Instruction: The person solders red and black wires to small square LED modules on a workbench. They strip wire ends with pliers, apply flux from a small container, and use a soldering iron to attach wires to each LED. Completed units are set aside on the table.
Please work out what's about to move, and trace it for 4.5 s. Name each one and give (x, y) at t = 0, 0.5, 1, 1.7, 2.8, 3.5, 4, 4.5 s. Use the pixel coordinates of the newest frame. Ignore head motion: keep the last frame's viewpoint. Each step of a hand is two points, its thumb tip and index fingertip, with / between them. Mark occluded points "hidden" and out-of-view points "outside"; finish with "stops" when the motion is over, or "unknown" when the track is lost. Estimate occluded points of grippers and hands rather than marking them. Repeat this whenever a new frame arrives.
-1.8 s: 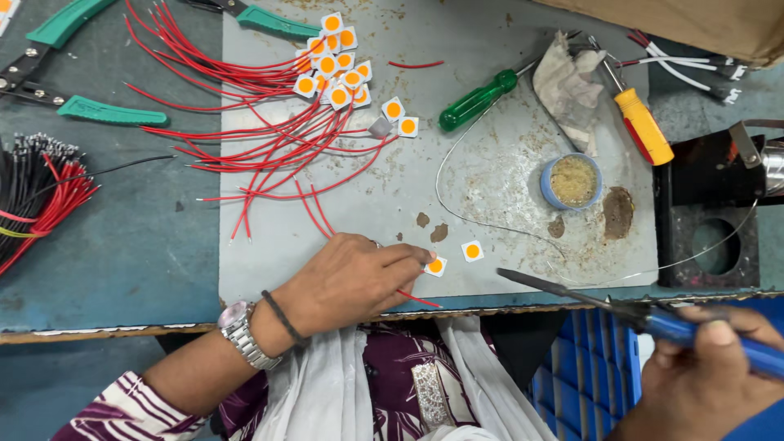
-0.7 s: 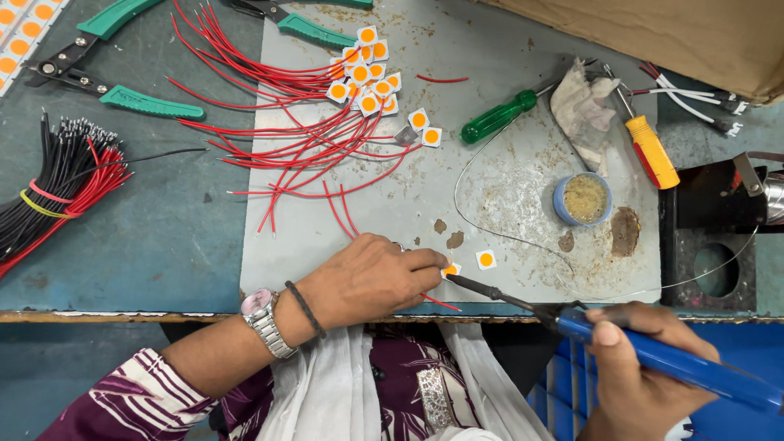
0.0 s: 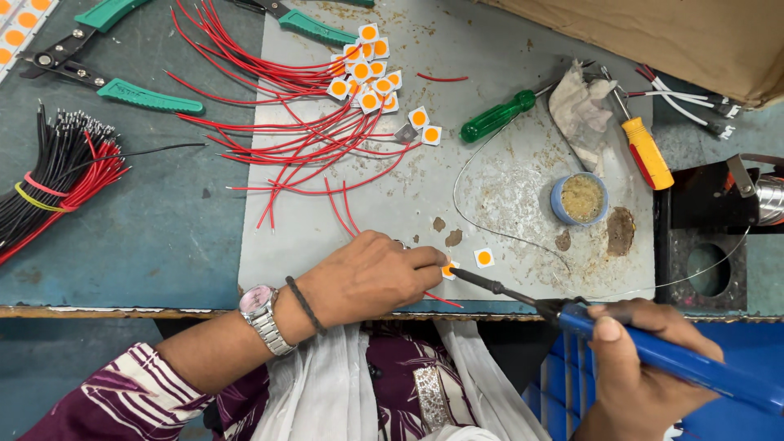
blue soldering iron: (600, 328) (591, 335) (617, 329) (525, 239) (552, 264) (591, 345) (599, 351) (584, 348)
small square LED module: (450, 269) (451, 268) (449, 270) (428, 222) (446, 211) stops
small square LED module: (484, 257) (484, 257) (484, 257) (484, 257) (449, 271) stops
left hand: (416, 290)/(421, 277) (420, 288)/(424, 277) (413, 285)/(428, 273) (417, 243)/(415, 231) (424, 283)/(431, 268) (418, 286)/(427, 272) (422, 287)/(427, 273) (419, 286)/(419, 276)
right hand: (602, 315)/(607, 315) (583, 318)/(588, 318) (629, 318)/(633, 311) (482, 266)/(505, 253) (537, 305)/(556, 280) (588, 329)/(590, 326) (591, 334)/(597, 324) (569, 325)/(579, 323)

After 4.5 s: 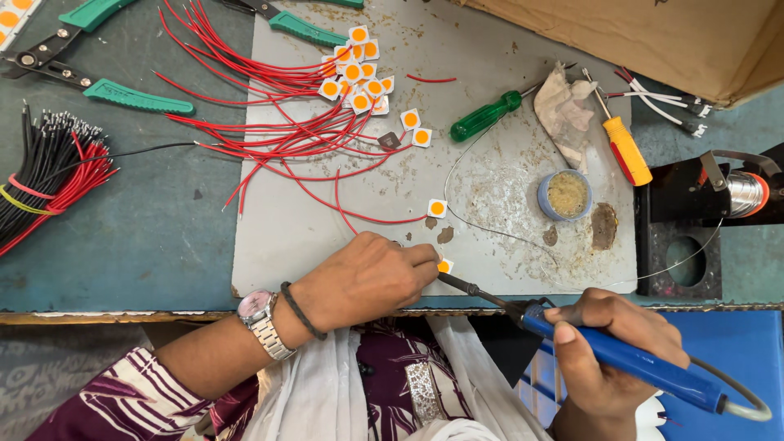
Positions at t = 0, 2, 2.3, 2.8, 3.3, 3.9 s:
blue soldering iron: (573, 336) (563, 257) (565, 258) (581, 268) (611, 300) (651, 315)
bunch of LED modules with red wires: (321, 108) (341, 108) (345, 139) (375, 139) (375, 178) (436, 185)
left hand: (413, 282)/(413, 273) (350, 108)/(290, 59) (364, 210)/(324, 145) (371, 160)/(393, 105) (379, 167)/(420, 159) (412, 194)/(422, 174)
right hand: (559, 315)/(568, 312) (612, 250)/(608, 258) (614, 255)/(607, 261) (631, 269)/(623, 267) (667, 319)/(659, 315) (697, 346)/(687, 349)

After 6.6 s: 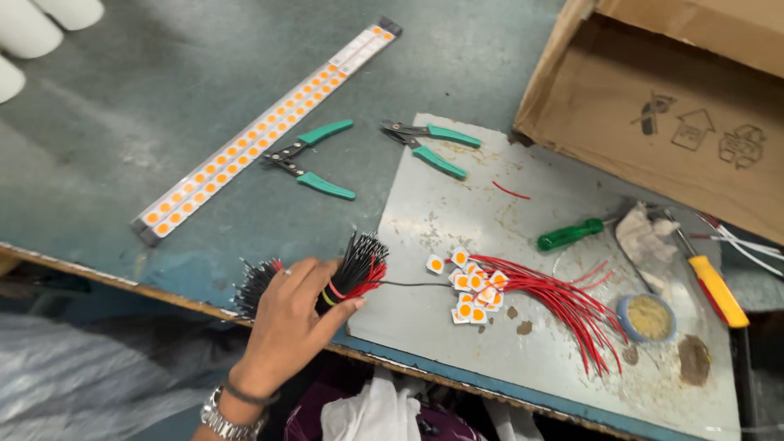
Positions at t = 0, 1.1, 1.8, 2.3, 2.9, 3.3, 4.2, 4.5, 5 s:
banded bundle of black and red wires: (328, 292) (261, 311) (310, 334) (353, 358) (371, 369) (356, 354) (389, 383) (241, 368) (273, 248)
small bunch of black wires: hidden hidden hidden hidden (401, 303) (396, 306) (480, 323) (716, 366) (460, 328)
left hand: (357, 301)/(336, 263) (351, 332)/(302, 267) (307, 299)/(336, 282) (351, 334)/(370, 302) (370, 339)/(375, 304) (372, 319)/(376, 310) (397, 396)/(406, 359) (278, 377)/(266, 323) (406, 320)/(393, 251)
right hand: (691, 399)/(710, 391) (664, 300)/(639, 292) (379, 285)/(378, 268) (361, 313)/(369, 305) (389, 313)/(383, 314) (393, 310)/(385, 302) (554, 291)/(530, 302) outside/(768, 355) (502, 290)/(474, 311)

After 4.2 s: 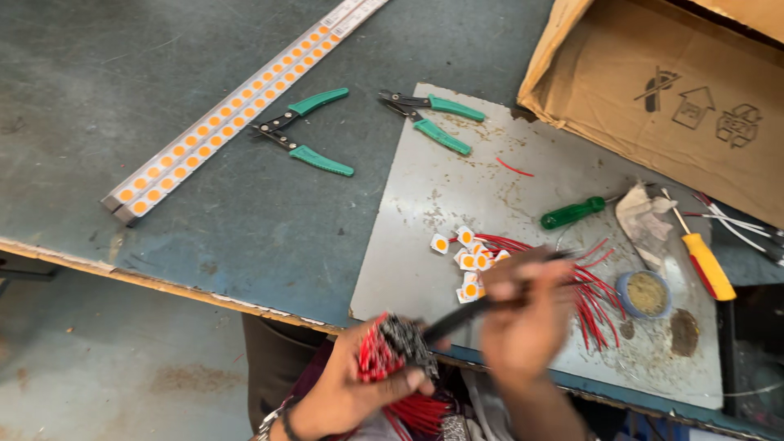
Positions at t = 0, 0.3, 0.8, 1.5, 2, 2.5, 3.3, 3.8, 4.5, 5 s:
banded bundle of black and red wires: (402, 367) (248, 363) (265, 228) stops
small bunch of black wires: (490, 304) (722, 341) (479, 311) (483, 290) (479, 299) (492, 300) (494, 309) (492, 312) (486, 302) (490, 304)
left hand: (409, 380)/(417, 342) (293, 369)/(276, 312) (427, 305)/(409, 232) (479, 319)/(481, 333) (492, 319)/(485, 297) (495, 318)/(492, 300) (489, 316)/(481, 331) (491, 325)/(498, 320) (482, 314)/(483, 312) (489, 321)/(483, 325)
right hand: (567, 271)/(542, 283) outside/(774, 330) (522, 272)/(492, 293) (509, 286)/(477, 314) (492, 298)/(489, 252) (495, 306)/(515, 248) (500, 309)/(519, 252) (501, 311)/(530, 257) (510, 307)/(530, 241) (498, 304)/(508, 253)

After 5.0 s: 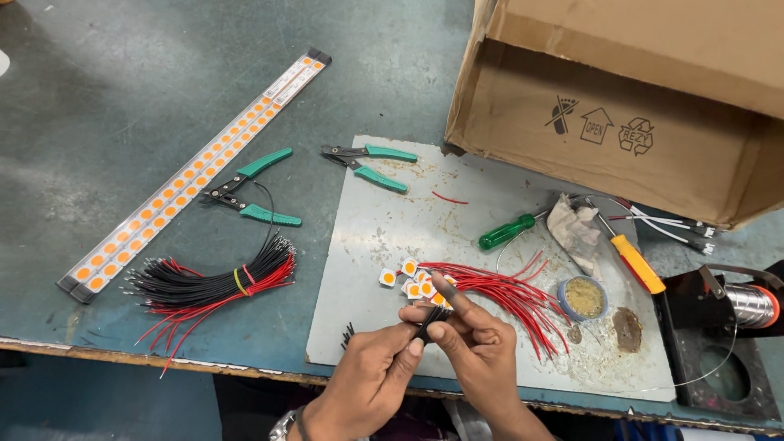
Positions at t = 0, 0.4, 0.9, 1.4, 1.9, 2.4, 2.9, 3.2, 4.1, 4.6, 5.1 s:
small bunch of black wires: (424, 328) (408, 333) (239, 314) (209, 329) (212, 299) (249, 352) (360, 366) (355, 352) (375, 360) (379, 367) (380, 368)
green-handled wire stripper: (243, 192) (243, 192) (243, 192) (243, 192) (242, 193) (318, 106) (467, 389) (441, 386) (438, 399) stops
left hand: (419, 344)/(418, 348) (407, 351)/(403, 355) (246, 321)/(250, 317) (206, 330)/(211, 331) (204, 304)/(211, 315) (251, 356)/(262, 364) (379, 368)/(379, 360) (383, 360)/(381, 360) (409, 366)/(409, 381) (409, 374)/(409, 378) (409, 377)/(413, 382)
right hand: (432, 327)/(438, 278) (420, 329)/(418, 300) (339, 191)/(336, 150) (325, 202)/(290, 138) (275, 229)/(233, 168) (323, 144)/(312, 77) outside/(444, 361) outside/(418, 369) outside/(421, 372) outside/(419, 371) outside/(426, 376)

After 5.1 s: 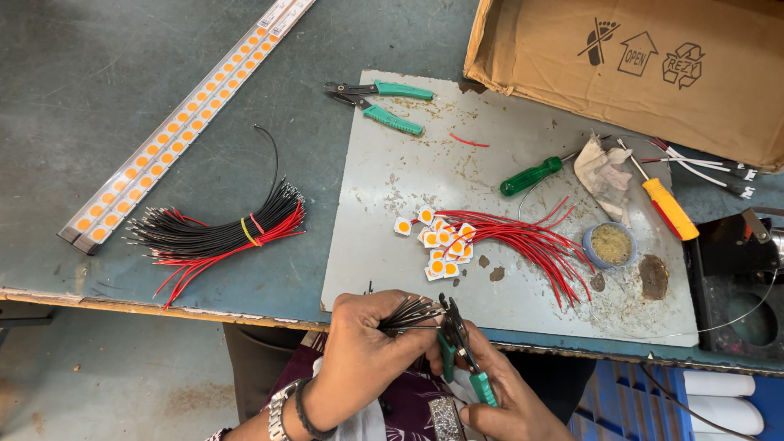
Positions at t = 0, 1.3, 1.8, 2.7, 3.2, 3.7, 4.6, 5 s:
small bunch of black wires: (402, 316) (410, 294) (410, 303) (409, 311) (404, 306) (368, 283) (393, 298) (386, 306)
green-handled wire stripper: (458, 344) (468, 336) (465, 331) (462, 332) (461, 334) (449, 317) (451, 334) (450, 331)
left hand: (432, 325)/(436, 330) (429, 301)/(426, 292) (435, 312)/(438, 313) (429, 319)/(443, 306) (424, 316)/(433, 311) (396, 288)/(402, 281) (406, 297)/(404, 280) (412, 301)/(414, 298)
right hand: (478, 423)/(444, 324) (481, 405)/(443, 315) (486, 402)/(440, 309) (476, 403)/(440, 309) (473, 400)/(441, 321) (453, 316)/(426, 305) (470, 401)/(432, 314) (468, 399)/(429, 311)

